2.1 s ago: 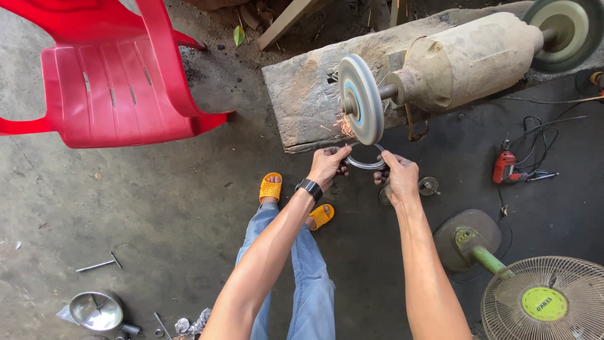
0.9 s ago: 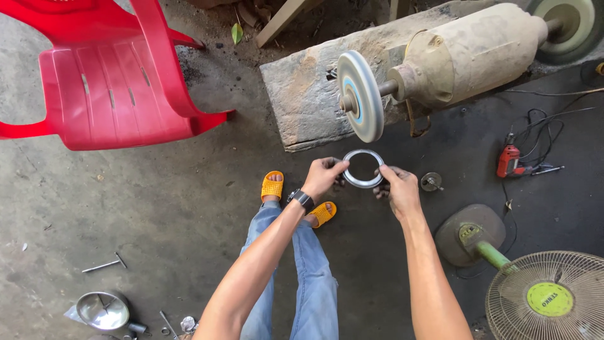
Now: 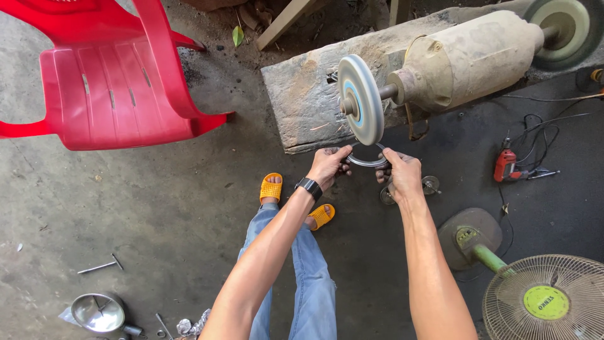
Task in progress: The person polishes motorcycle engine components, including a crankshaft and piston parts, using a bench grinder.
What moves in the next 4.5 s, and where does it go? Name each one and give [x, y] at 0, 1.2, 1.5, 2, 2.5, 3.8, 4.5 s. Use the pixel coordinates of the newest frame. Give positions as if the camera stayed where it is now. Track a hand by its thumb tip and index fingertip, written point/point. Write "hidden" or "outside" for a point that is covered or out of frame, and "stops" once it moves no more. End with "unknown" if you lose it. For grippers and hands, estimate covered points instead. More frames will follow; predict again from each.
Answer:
shiny metal ring: [366, 154] [366, 154] [362, 159] [370, 230] [364, 171] [366, 160] [367, 159]
left hand: [349, 146]/[348, 155] [349, 147]/[348, 157] [346, 152]/[347, 161] [346, 232]/[342, 230] [349, 165]/[349, 172] [351, 155]/[350, 163] [351, 154]/[351, 162]
right hand: [387, 148]/[381, 157] [387, 148]/[381, 157] [383, 155]/[377, 163] [396, 232]/[385, 233] [385, 170]/[378, 177] [386, 156]/[380, 165] [387, 154]/[381, 162]

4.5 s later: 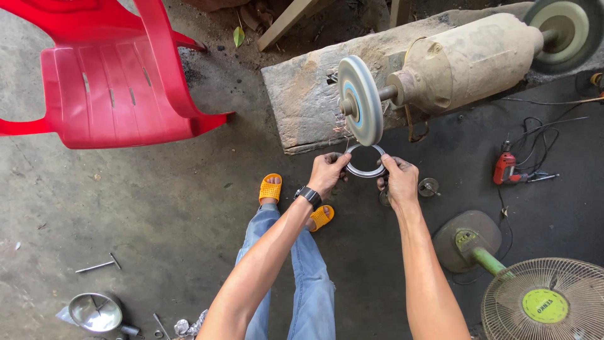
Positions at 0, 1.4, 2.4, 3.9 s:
shiny metal ring: [365, 160] [365, 218] [361, 167] [358, 194]
left hand: [349, 155]/[350, 162] [343, 223]/[342, 214] [346, 159]/[344, 168] [338, 195]/[335, 193]
right hand: [385, 154]/[379, 163] [392, 224]/[387, 216] [380, 166]/[372, 171] [380, 198]/[372, 199]

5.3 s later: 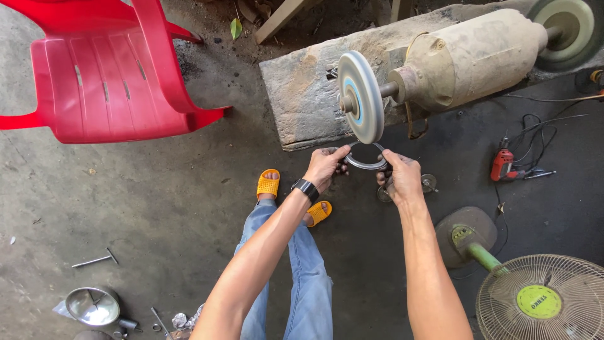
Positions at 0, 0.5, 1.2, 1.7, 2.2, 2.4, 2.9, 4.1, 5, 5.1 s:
shiny metal ring: [365, 155] [366, 152] [379, 238] [363, 178] [364, 159] [365, 158] [362, 157] [393, 246] [363, 160] [363, 159]
left hand: [347, 147]/[348, 155] [347, 145]/[347, 154] [353, 235]/[351, 238] [346, 170]/[347, 178] [346, 149]/[346, 159] [346, 148]/[347, 157] [343, 150]/[345, 159] [363, 240]/[366, 242] [345, 149]/[345, 158] [344, 149]/[344, 157]
right hand: [387, 149]/[382, 159] [387, 146]/[382, 155] [407, 246]/[399, 242] [386, 177]/[378, 183] [385, 156]/[379, 164] [385, 154]/[379, 163] [382, 154]/[375, 163] [427, 254]/[414, 248] [385, 156]/[378, 163] [385, 155]/[378, 162]

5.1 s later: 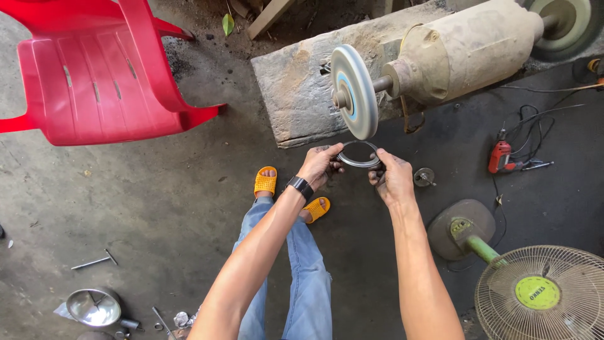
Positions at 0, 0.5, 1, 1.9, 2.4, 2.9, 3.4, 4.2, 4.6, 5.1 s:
shiny metal ring: [360, 154] [361, 150] [362, 148] [366, 207] [362, 209] [322, 195] [434, 269] [396, 181] [393, 181] [423, 195]
round crankshaft half with shaft: [424, 177] [424, 177] [424, 177] [424, 177] [424, 177] [424, 177] [424, 177] [424, 177] [422, 181] [404, 187]
left hand: [340, 143]/[341, 152] [340, 141]/[340, 149] [342, 140]/[341, 149] [344, 207]/[346, 206] [347, 217]/[341, 225] [312, 213]/[311, 214] [428, 266]/[420, 266] [396, 187]/[398, 180] [397, 184]/[398, 181] [409, 173]/[420, 183]
right hand: [381, 149]/[374, 157] [382, 144]/[375, 153] [383, 144]/[376, 152] [389, 207]/[379, 205] [401, 182]/[398, 170] [396, 124]/[392, 123] [455, 283]/[444, 268] [416, 190]/[420, 191] [431, 182]/[428, 185] [427, 205]/[423, 204]

